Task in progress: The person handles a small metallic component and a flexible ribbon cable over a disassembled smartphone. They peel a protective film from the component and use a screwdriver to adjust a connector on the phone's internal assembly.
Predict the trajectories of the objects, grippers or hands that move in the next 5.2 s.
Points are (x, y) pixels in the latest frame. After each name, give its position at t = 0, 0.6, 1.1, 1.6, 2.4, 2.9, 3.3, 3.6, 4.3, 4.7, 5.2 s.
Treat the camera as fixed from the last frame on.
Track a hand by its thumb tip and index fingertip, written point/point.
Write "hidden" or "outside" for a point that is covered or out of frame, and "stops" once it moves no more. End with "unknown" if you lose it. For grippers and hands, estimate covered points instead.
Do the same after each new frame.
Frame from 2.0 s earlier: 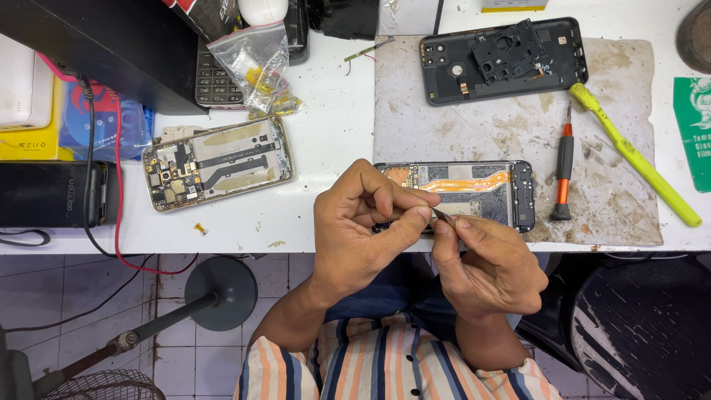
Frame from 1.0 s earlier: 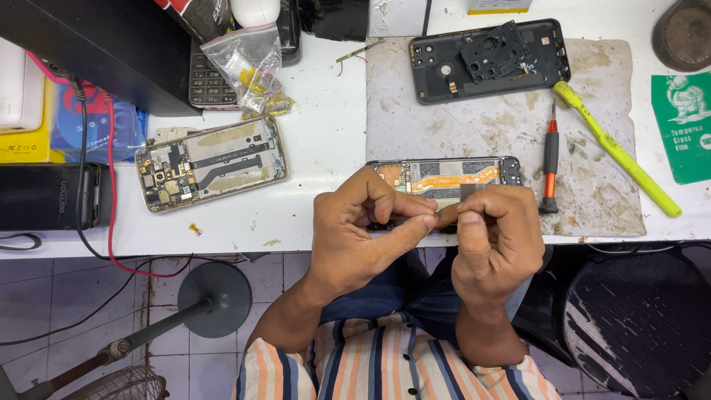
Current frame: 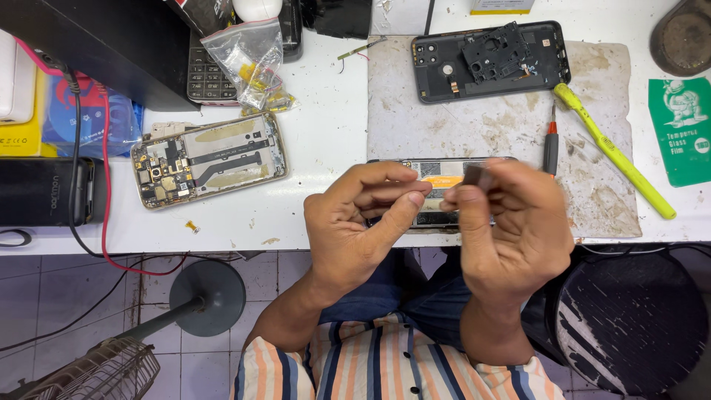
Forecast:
small metal razor blade: (477, 178) (448, 194) (448, 193) (446, 194) (440, 198) (442, 196) (442, 197) (437, 200) (444, 195) (451, 189) (445, 195)
left hand: (416, 196)/(411, 171) (412, 195)/(399, 177) (416, 193)/(401, 186) (414, 193)/(395, 190) (415, 194)/(396, 197) (418, 196)/(398, 202) (419, 197)/(398, 205) (419, 198)/(400, 209) (417, 196)/(397, 204) stops
right hand: (469, 190)/(481, 180) (451, 197)/(464, 194) (452, 197)/(466, 193) (451, 197)/(462, 193) (449, 198)/(463, 193) (452, 200)/(465, 195) (452, 199)/(461, 196) (446, 200)/(455, 198) (454, 198)/(471, 193) stops

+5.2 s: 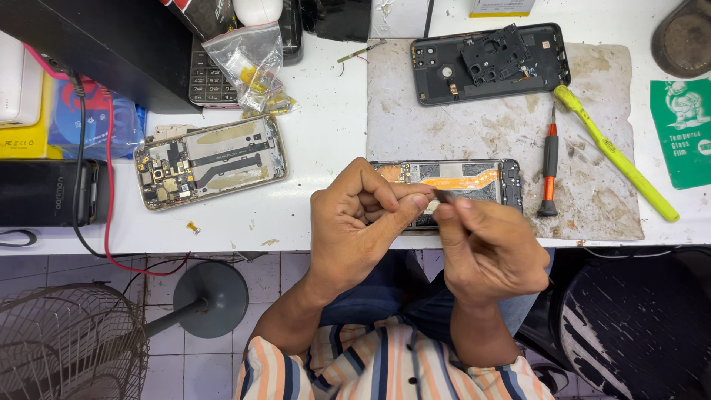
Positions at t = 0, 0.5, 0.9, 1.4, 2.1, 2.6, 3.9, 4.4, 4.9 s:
small metal razor blade: (446, 197) (434, 190) (450, 176) (462, 174) (462, 179) (448, 189) (453, 192) (445, 206) (447, 202)
tiny dark flex cable strip: hidden hidden hidden (444, 195) (451, 194) (442, 205) (441, 213) (430, 198) (434, 197)
left hand: (415, 199)/(393, 203) (415, 197)/(397, 201) (423, 201)/(412, 190) (423, 203)/(407, 201) (432, 209)/(420, 187) (427, 207)/(419, 191) (427, 216)/(421, 186) (414, 199)/(395, 179) (416, 200)/(397, 187)
right hand: (453, 197)/(468, 197) (444, 196)/(458, 195) (440, 193)/(449, 186) (455, 194)/(459, 193) (472, 189)/(465, 195) (454, 201)/(453, 203) (453, 205)/(457, 205) (453, 206)/(470, 193) (455, 207)/(468, 197)

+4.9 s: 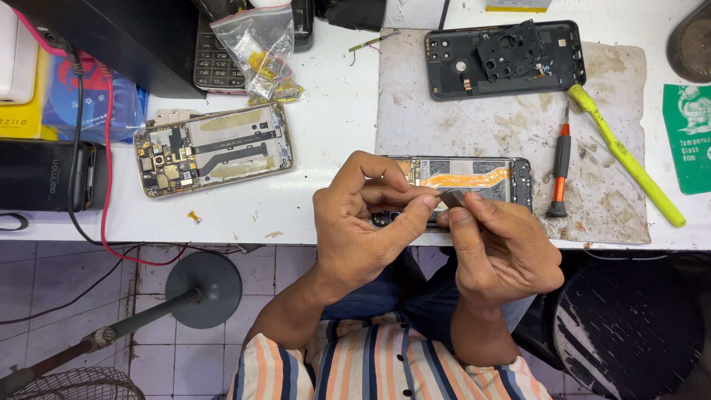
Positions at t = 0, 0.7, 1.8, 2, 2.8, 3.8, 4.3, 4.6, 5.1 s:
left hand: (423, 197)/(404, 183) (423, 195)/(403, 189) (423, 196)/(396, 196) (424, 196)/(397, 197) (425, 194)/(395, 200) (424, 193)/(391, 204) stops

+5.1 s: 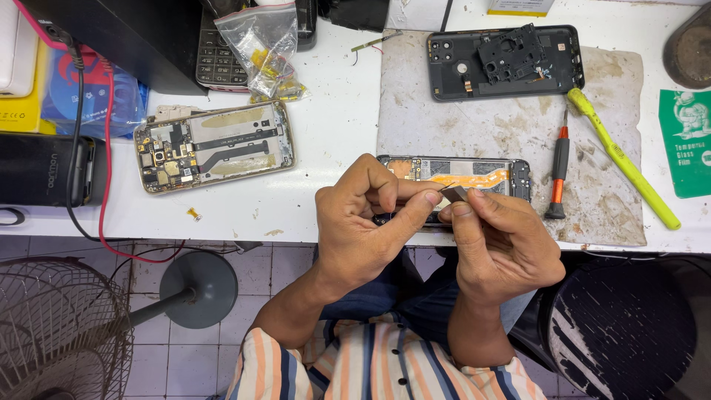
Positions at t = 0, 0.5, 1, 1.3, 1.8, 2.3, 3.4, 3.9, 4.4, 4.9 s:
small metal razor blade: (455, 194) (453, 196) (454, 194) (456, 191) (452, 196) (451, 196) (606, 174) (611, 178) stops
tiny dark flex cable strip: (447, 187) (444, 187) (445, 187) (445, 187) (439, 197) (440, 198) (453, 192) (454, 212) (459, 216) (458, 219)
left hand: (426, 194)/(389, 208) (426, 194)/(389, 208) (427, 195)/(390, 209) (428, 194)/(391, 211) (428, 196)/(393, 207) (429, 197)/(392, 210) (434, 194)/(398, 210) (443, 217)/(406, 222) (456, 225)/(447, 214) (445, 219)/(443, 210)
right hand: (461, 200)/(475, 195) (462, 200)/(477, 195) (464, 198)/(476, 194) (461, 198)/(474, 192) (460, 201)/(475, 194) (462, 200)/(476, 193) (615, 186)/(628, 178) (467, 206)/(475, 206) (478, 209)/(475, 214) (480, 207)/(476, 211)

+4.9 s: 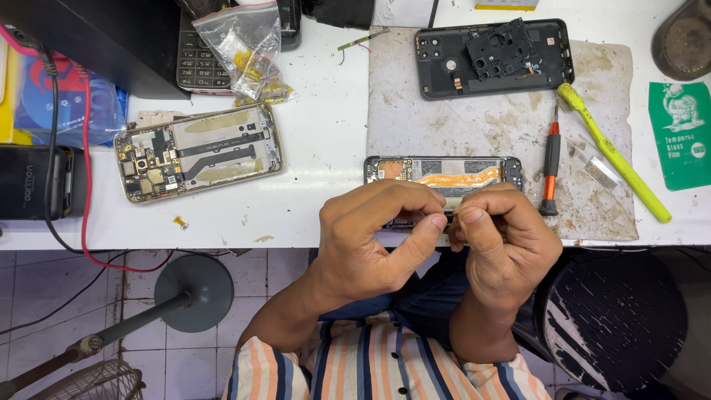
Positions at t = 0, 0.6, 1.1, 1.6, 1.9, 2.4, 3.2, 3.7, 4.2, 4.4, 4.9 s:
tiny dark flex cable strip: (451, 218) (451, 218) (447, 217) (445, 223) (442, 225) (449, 224) (436, 227) stops
left hand: (438, 219)/(436, 210) (446, 217)/(438, 207) (441, 216)/(435, 210) (430, 226)/(429, 201) (425, 222)/(417, 207) (437, 230)/(437, 207) (427, 225)/(423, 215) (429, 226)/(426, 216) (435, 225)/(435, 218) (437, 226)/(431, 216) (432, 232)/(427, 220)
right hand: (473, 205)/(469, 209) (473, 207)/(468, 211) (456, 212)/(470, 207) (449, 213)/(464, 211) (446, 216)/(461, 214) (459, 216)/(469, 214) (443, 223)/(456, 220) (445, 227)/(455, 222) (457, 224)/(461, 220) (446, 221)/(460, 216) (446, 222)/(459, 220)

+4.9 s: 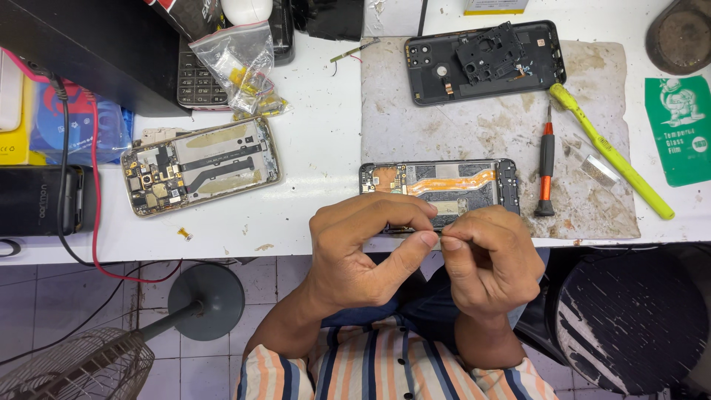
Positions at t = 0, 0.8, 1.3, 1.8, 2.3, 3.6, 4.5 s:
orange and black screwdriver: (547, 161) (547, 161) (547, 161) (595, 163) (530, 285) (480, 299) (476, 279)
left hand: (429, 236)/(424, 224) (437, 243)/(432, 226) (424, 231)/(426, 227) (424, 223)/(424, 219) (419, 216)/(420, 211) (419, 220)/(417, 219) (424, 235)/(423, 224)
right hand: (445, 225)/(458, 223) (438, 236)/(458, 229) (487, 217)/(509, 199) (580, 167)/(613, 153) (552, 297)/(543, 256) (439, 261)/(460, 260) (439, 238)/(449, 226)

